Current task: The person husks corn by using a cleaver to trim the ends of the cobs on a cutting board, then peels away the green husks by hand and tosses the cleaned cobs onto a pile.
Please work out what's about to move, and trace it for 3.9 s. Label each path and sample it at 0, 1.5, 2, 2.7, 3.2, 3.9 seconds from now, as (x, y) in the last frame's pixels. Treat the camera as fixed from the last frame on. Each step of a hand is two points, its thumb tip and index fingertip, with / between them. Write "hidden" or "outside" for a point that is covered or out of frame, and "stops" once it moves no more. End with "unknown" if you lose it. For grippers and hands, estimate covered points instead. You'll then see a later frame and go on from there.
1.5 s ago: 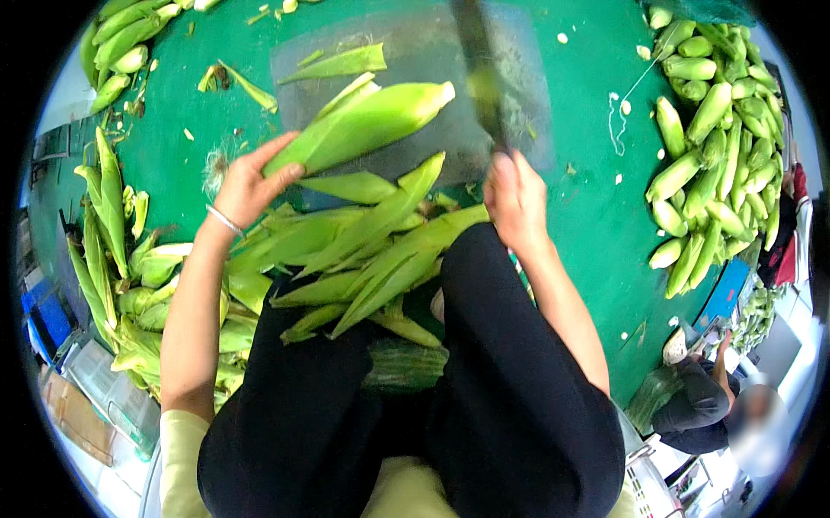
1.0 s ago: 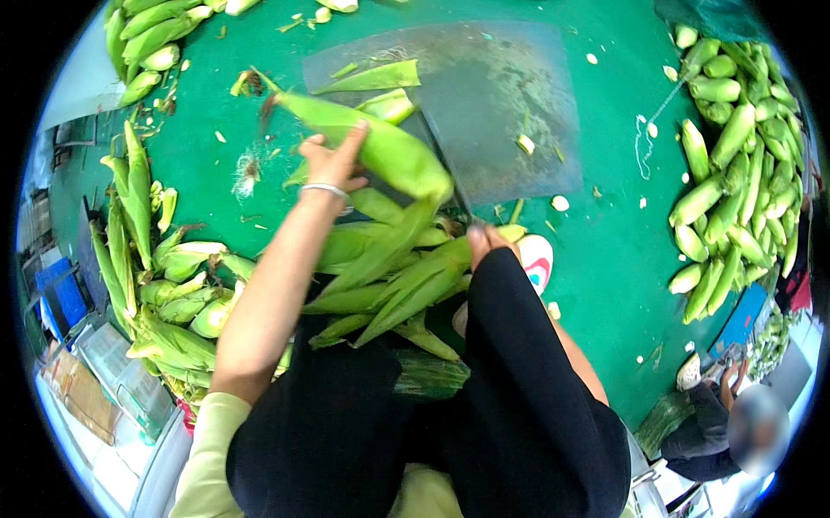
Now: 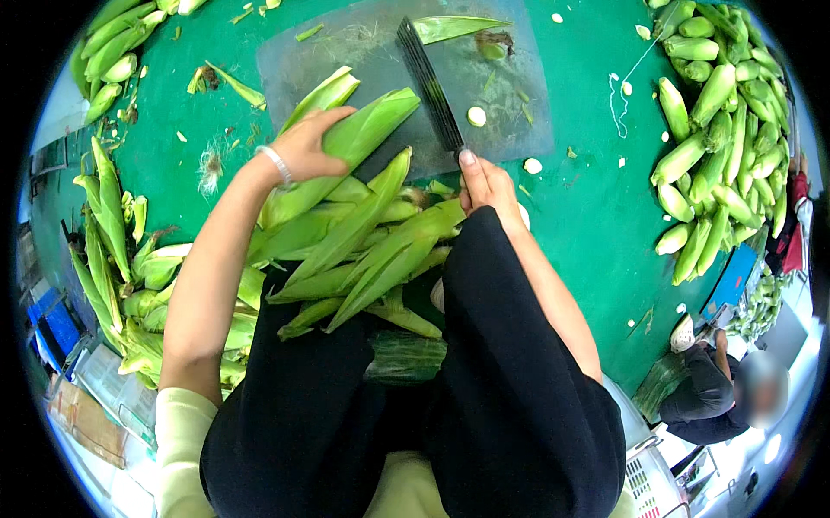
green ear of corn: (348, 149) (330, 121) (322, 135) (381, 188) (300, 136) hidden
left hand: (336, 167)/(352, 109) (336, 140)/(318, 79) (299, 168)/(281, 102) (330, 175)/(338, 180) (257, 104)/(273, 93) (219, 344)/(204, 364)
right hand: (463, 158)/(467, 188) (334, 160)/(360, 174) (293, 114)/(300, 91) (444, 128)/(434, 137) (348, 212)/(378, 81) unknown

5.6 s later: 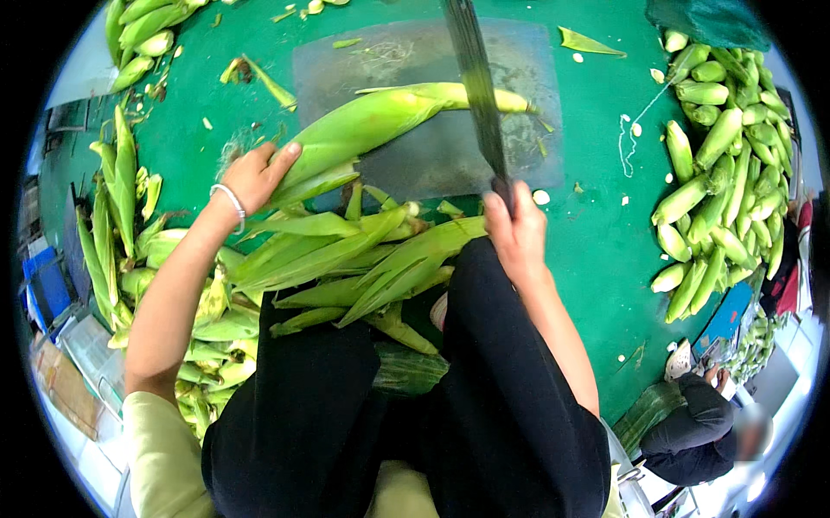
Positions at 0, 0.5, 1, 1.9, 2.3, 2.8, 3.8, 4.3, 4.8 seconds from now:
cleaver with patterned blade: (479, 93) (640, 56) (470, 140) (534, 100) (519, 106) (460, 113) (445, 94) (414, 104) (414, 104)
long-stalked green ear of corn: (363, 127) (355, 125) (322, 137) (340, 168) (373, 131) (350, 126) (385, 128) (372, 139) (326, 105)
left hand: (299, 149)/(280, 171) (296, 138)/(269, 159) (264, 170)/(292, 199) (260, 182)/(275, 124) (325, 163)/(299, 138) (334, 117)/(328, 135) (358, 160)/(368, 108) (375, 183)/(374, 97) (356, 148)/(341, 79)
right hand: (480, 196)/(495, 199) (540, 144)/(522, 152) (484, 216)/(489, 225) (508, 184)/(528, 179) (512, 212)/(519, 216) (461, 184)/(465, 201) (464, 162)/(474, 179) (404, 132)/(431, 148) (376, 163)/(406, 163)

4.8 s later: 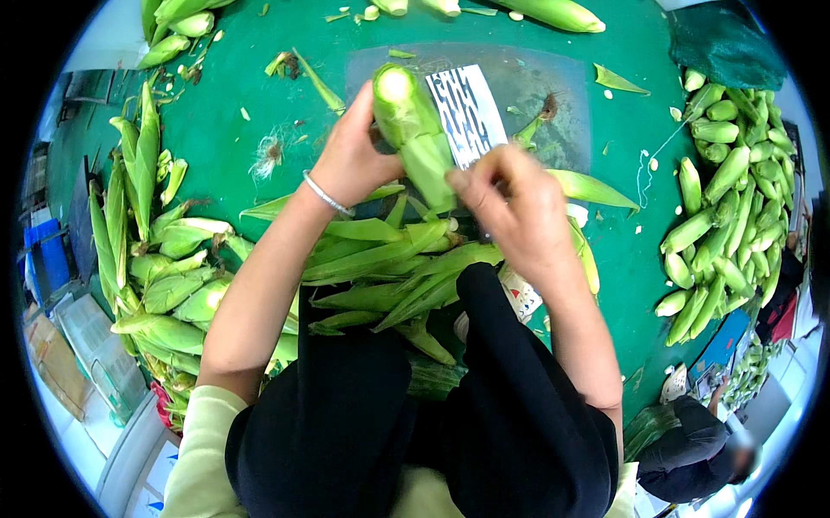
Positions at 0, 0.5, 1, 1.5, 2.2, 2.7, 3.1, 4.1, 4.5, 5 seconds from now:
long-stalked green ear of corn: (407, 117) (396, 134) (358, 176) (368, 249) (349, 263) (463, 243) (492, 232) (456, 193) (490, 178) (326, 10)
left hand: (425, 161)/(420, 94) (390, 149)/(384, 106) (365, 153)/(330, 144) (327, 188)/(347, 202) (324, 191)/(337, 222) (438, 162)/(456, 195) (488, 156)/(465, 172) (403, 151)/(420, 161) (456, 273)/(448, 183) (316, 9)/outside
right hand: (454, 180)/(478, 184) (436, 112)/(428, 116) (392, 156)/(396, 161) (436, 207)/(420, 214) (334, 249)/(379, 228) (534, 210)/(549, 217) (556, 188)/(563, 188) (480, 238)/(492, 179) (502, 174)/(517, 135) (609, 170)/(613, 167)

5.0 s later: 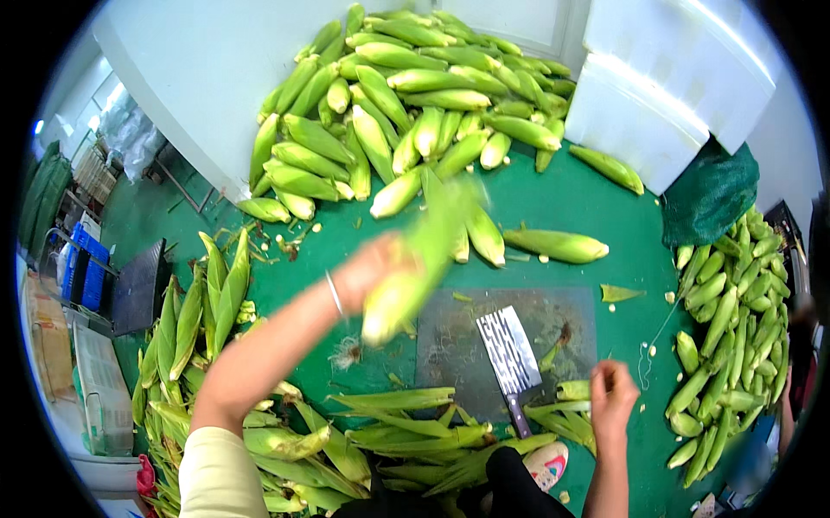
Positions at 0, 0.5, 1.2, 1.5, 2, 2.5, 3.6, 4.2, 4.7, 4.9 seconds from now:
cleaver with patterned blade: (510, 355) (505, 344) (530, 369) (579, 332) (486, 419) (569, 340) (527, 334) (520, 336) (482, 346) (510, 350)
plump green ear of corn: (253, 377) (253, 377) (266, 329) (429, 345) (449, 341) (469, 354) (462, 359) (457, 368) (451, 360) (451, 362)
left hand: (414, 267)/(417, 252) (231, 346)/(232, 339) (259, 343)/(267, 312) (454, 334)/(456, 297) (400, 376)/(391, 361) (425, 379)/(401, 358) (421, 369)/(405, 368) (401, 351)/(385, 357) (444, 349)/(434, 354) (449, 359)/(443, 355)
right hand: (599, 370)/(601, 368) (514, 403)/(524, 393) (550, 428)/(559, 429) (579, 376)/(588, 387) (529, 472)/(532, 458) (558, 376)/(546, 383) (539, 372)/(536, 388) (502, 385)/(531, 370) (483, 403)/(496, 393) (496, 413)/(510, 406)

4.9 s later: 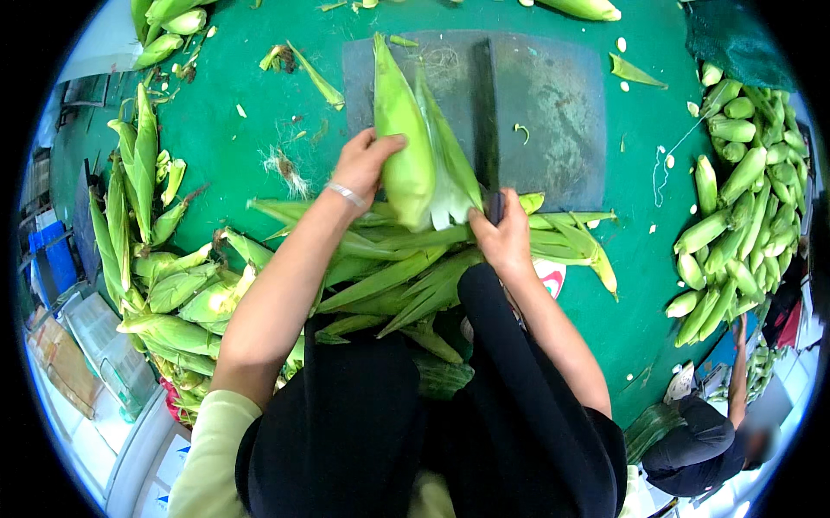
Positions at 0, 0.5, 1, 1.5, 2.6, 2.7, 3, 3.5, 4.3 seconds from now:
cleaver with patterned blade: (486, 119) (525, 99) (512, 102) (471, 78) stops
plump green ear of corn: (402, 140) (410, 117) (405, 125) (416, 132) (426, 129) (422, 131) (436, 125) (396, 121) (496, 149)
left hand: (397, 136)/(393, 132) (382, 156)/(383, 102) (380, 163)/(386, 97) (426, 163)/(428, 101) (401, 135)/(407, 106) (398, 135)/(407, 109) (369, 112)/(377, 99) (383, 125)/(368, 94) (449, 144)/(450, 122)
right hand: (473, 211)/(492, 201) (531, 173)/(536, 187) (509, 161)/(526, 176) (440, 149)/(461, 170) (453, 123)/(461, 107) (456, 122)/(463, 106) (496, 118)/(485, 109) (448, 128)/(446, 107) (541, 121)/(523, 129)

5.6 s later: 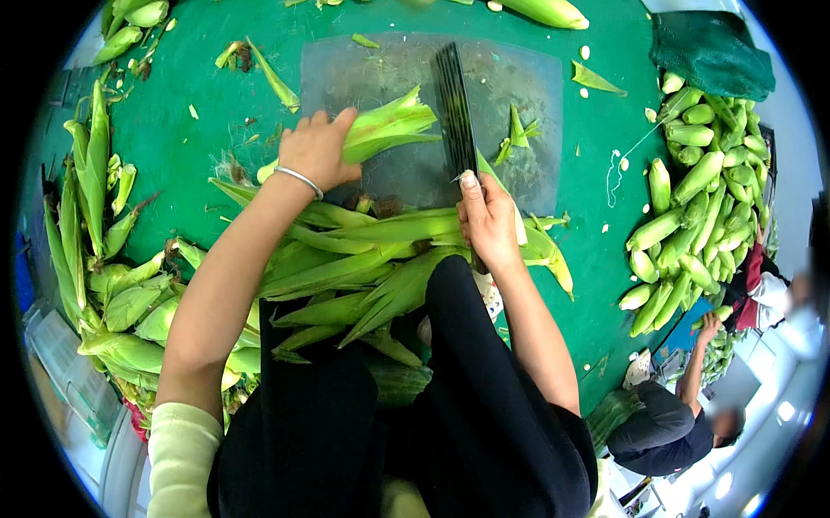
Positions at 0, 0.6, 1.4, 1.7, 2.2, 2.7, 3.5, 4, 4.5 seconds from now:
cleaver with patterned blade: (455, 114) (459, 78) (409, 69) (393, 80) (510, 70) (508, 80) (508, 80) (499, 81) (491, 76)
plump green ear of corn: (363, 136) (353, 135) (347, 142) (351, 154) (332, 142) (383, 182) (361, 130) (312, 131) (310, 120)
left hand: (347, 172)/(347, 114) (368, 106)/(356, 101) (347, 167)/(343, 115) (343, 178)/(345, 124) (329, 171)/(319, 104) (373, 211)/(371, 144) (327, 73)/(333, 70) (230, 108)/(233, 104) (240, 118)/(250, 142)
right hand: (460, 179)/(463, 182) (445, 145)/(455, 145) (412, 127)/(423, 123) (402, 144)/(413, 134) (487, 134)/(487, 133) (399, 134)/(412, 141) (399, 217)/(431, 129) (484, 153)/(503, 152) (484, 189)/(498, 181)

